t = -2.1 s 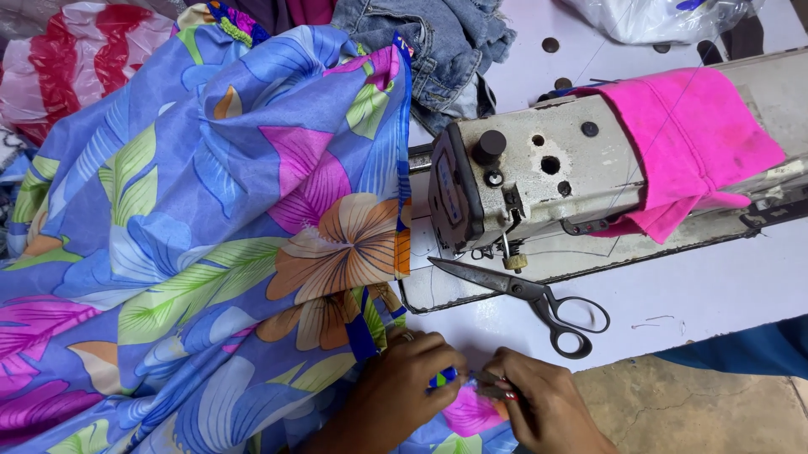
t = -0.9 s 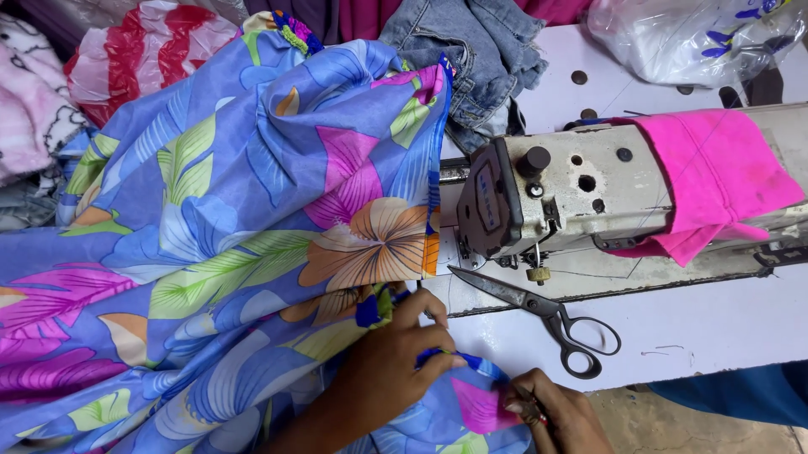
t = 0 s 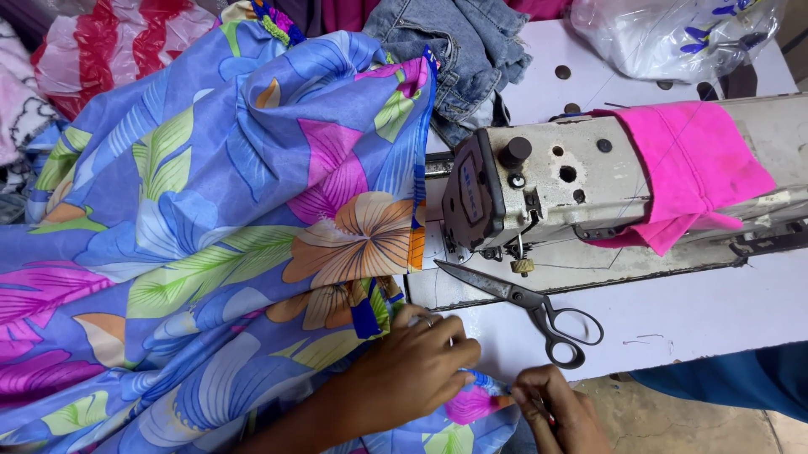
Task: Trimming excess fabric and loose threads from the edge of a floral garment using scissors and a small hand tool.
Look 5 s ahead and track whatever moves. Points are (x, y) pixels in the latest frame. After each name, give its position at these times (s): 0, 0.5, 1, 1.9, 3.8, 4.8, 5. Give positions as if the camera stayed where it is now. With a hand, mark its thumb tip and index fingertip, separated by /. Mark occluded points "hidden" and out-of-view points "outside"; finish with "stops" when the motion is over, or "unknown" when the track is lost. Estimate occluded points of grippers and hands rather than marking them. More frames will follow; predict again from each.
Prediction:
blue floral garment: (227, 265) (230, 264) (226, 259) (223, 266) (246, 256) stops
small red thread snips: (543, 409) (520, 411) (523, 417) (557, 396) (667, 428) (590, 414) (601, 419)
left hand: (467, 375)/(463, 368) (448, 370)/(428, 359) (490, 395)/(482, 343) (466, 379)/(460, 329) outside (420, 321)/(397, 305) (441, 318)/(432, 314)
right hand: (518, 396)/(522, 396) (505, 402)/(519, 403) (498, 392)/(535, 421) (530, 377)/(541, 396) (624, 398)/(618, 422) (530, 411)/(532, 395) (547, 407)/(539, 387)

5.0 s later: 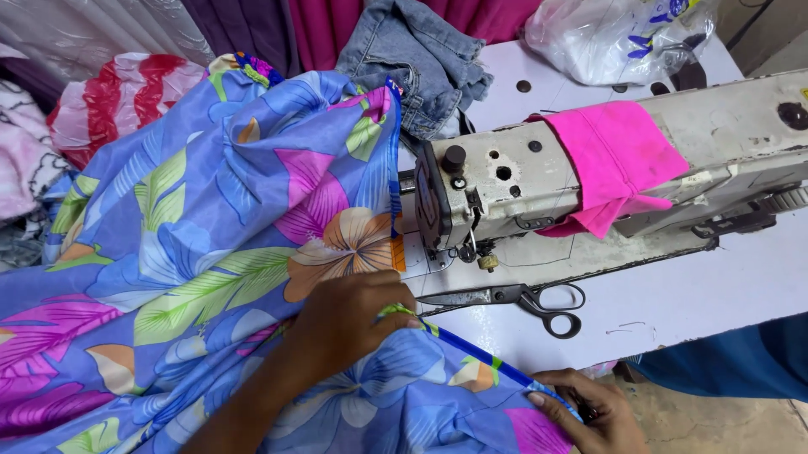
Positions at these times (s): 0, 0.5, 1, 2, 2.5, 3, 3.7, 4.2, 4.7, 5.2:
blue floral garment: (234, 280) (228, 280) (221, 289) (214, 297) (214, 299) (214, 297) (212, 297) (217, 296) (221, 292) (213, 297)
small red thread snips: (583, 407) hidden hidden (485, 374) (502, 358) (482, 372) (482, 365) (637, 329) (480, 395) (479, 405)
left hand: (418, 319)/(409, 316) (347, 255)/(350, 271) (374, 354)/(378, 335) (435, 387)/(435, 377) (431, 385)/(427, 386) (435, 388)/(429, 391) (428, 388)/(426, 388) (420, 381)/(417, 387) (437, 391)/(442, 369) (436, 378)/(443, 367)
right hand: (531, 400)/(524, 382) (481, 401)/(479, 367) (453, 407)/(453, 369) (447, 380)/(449, 379) (476, 363)/(478, 370) (454, 373)/(460, 385) (456, 373)/(466, 383) (604, 342)/(623, 355) (449, 384)/(443, 374) (446, 407)/(451, 402)

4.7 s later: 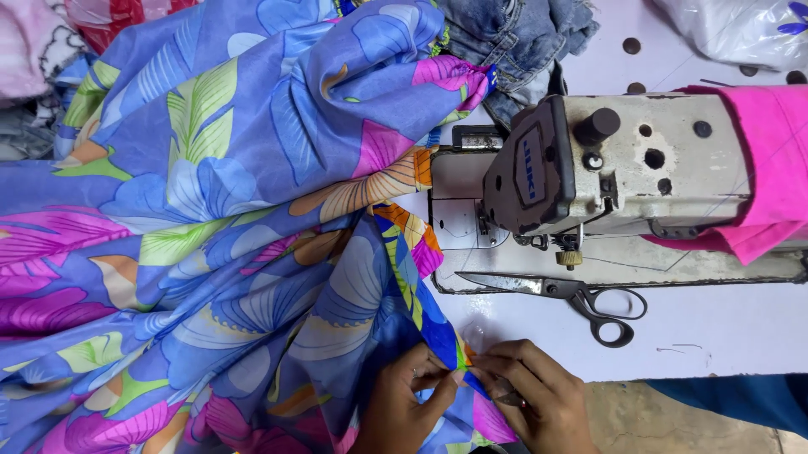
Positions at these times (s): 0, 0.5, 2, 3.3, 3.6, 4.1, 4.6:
blue floral garment: (240, 227) (231, 230) (240, 226) (267, 219) (273, 221) (265, 225) (265, 231)
small red thread snips: (515, 396) (510, 405) (584, 380) (536, 368) (540, 371) (549, 377) (557, 384)
left hand: (462, 376)/(469, 354) (466, 366)/(475, 354) (468, 359)/(466, 370) (500, 346)/(480, 359) (506, 379)/(488, 393) (486, 376)/(486, 367) (470, 364)/(454, 359)
right hand: (482, 376)/(475, 363) (473, 400)/(477, 393) (552, 379)/(554, 393) (523, 358)/(546, 367) (547, 399)/(575, 416) (522, 416)/(553, 343) (515, 374)/(514, 385)

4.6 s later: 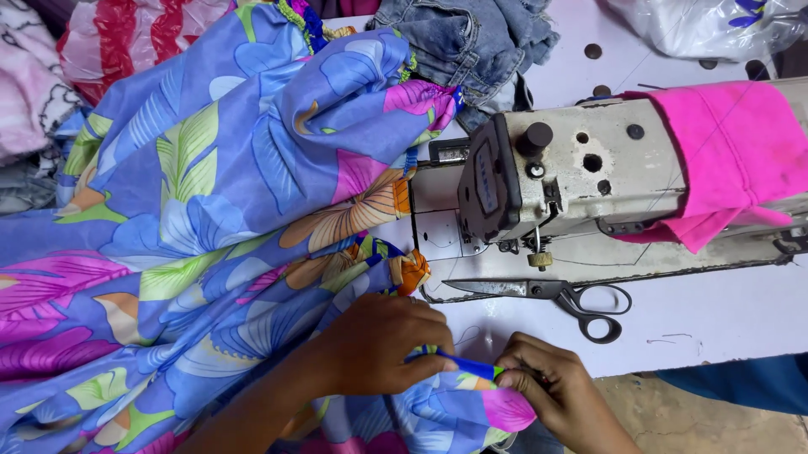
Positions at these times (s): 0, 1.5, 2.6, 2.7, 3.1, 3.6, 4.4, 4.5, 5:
blue floral garment: (250, 255) (248, 256) (233, 262) (230, 260) (231, 264) (228, 267) (257, 253) (262, 252) (265, 250)
small red thread snips: (540, 378) (542, 401) (552, 384) (549, 385) (537, 408) (546, 392) (571, 359) (583, 365) (558, 379)
left hand: (452, 365)/(438, 362) (456, 311)/(445, 325) (470, 389)/(477, 388) (471, 391)/(477, 387) (467, 384)/(472, 383) (454, 391)/(456, 395) (484, 345)/(475, 352) (480, 342)/(481, 346) (489, 355)/(486, 356)
right hand: (499, 372)/(500, 383) (509, 367)/(523, 373) (502, 378)/(494, 376) (498, 378)/(490, 378) (487, 387)/(480, 380) (502, 375)/(494, 372) (532, 359)/(526, 368) (532, 361)/(531, 352) (502, 368)/(505, 354)

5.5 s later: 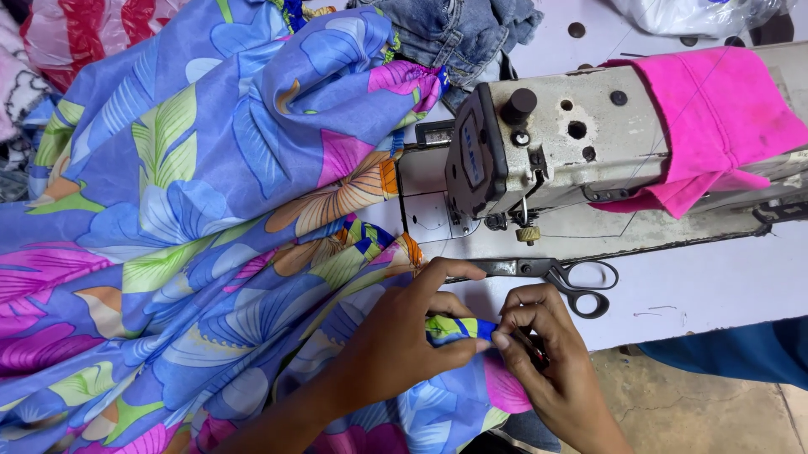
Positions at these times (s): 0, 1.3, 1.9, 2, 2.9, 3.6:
small red thread snips: (534, 347) (521, 342) (511, 371) (505, 370) (497, 370) (596, 400)
left hand: (482, 352)/(479, 280) (473, 344)/(471, 294) (462, 338)/(459, 282) (465, 338)/(462, 281) (474, 350)/(469, 296) (443, 330)/(441, 304)
right hand: (500, 335)/(496, 333) (493, 334)/(494, 330) (504, 367)/(471, 381) (498, 365)/(464, 378) (489, 363)/(475, 419) (612, 380)/(577, 386)

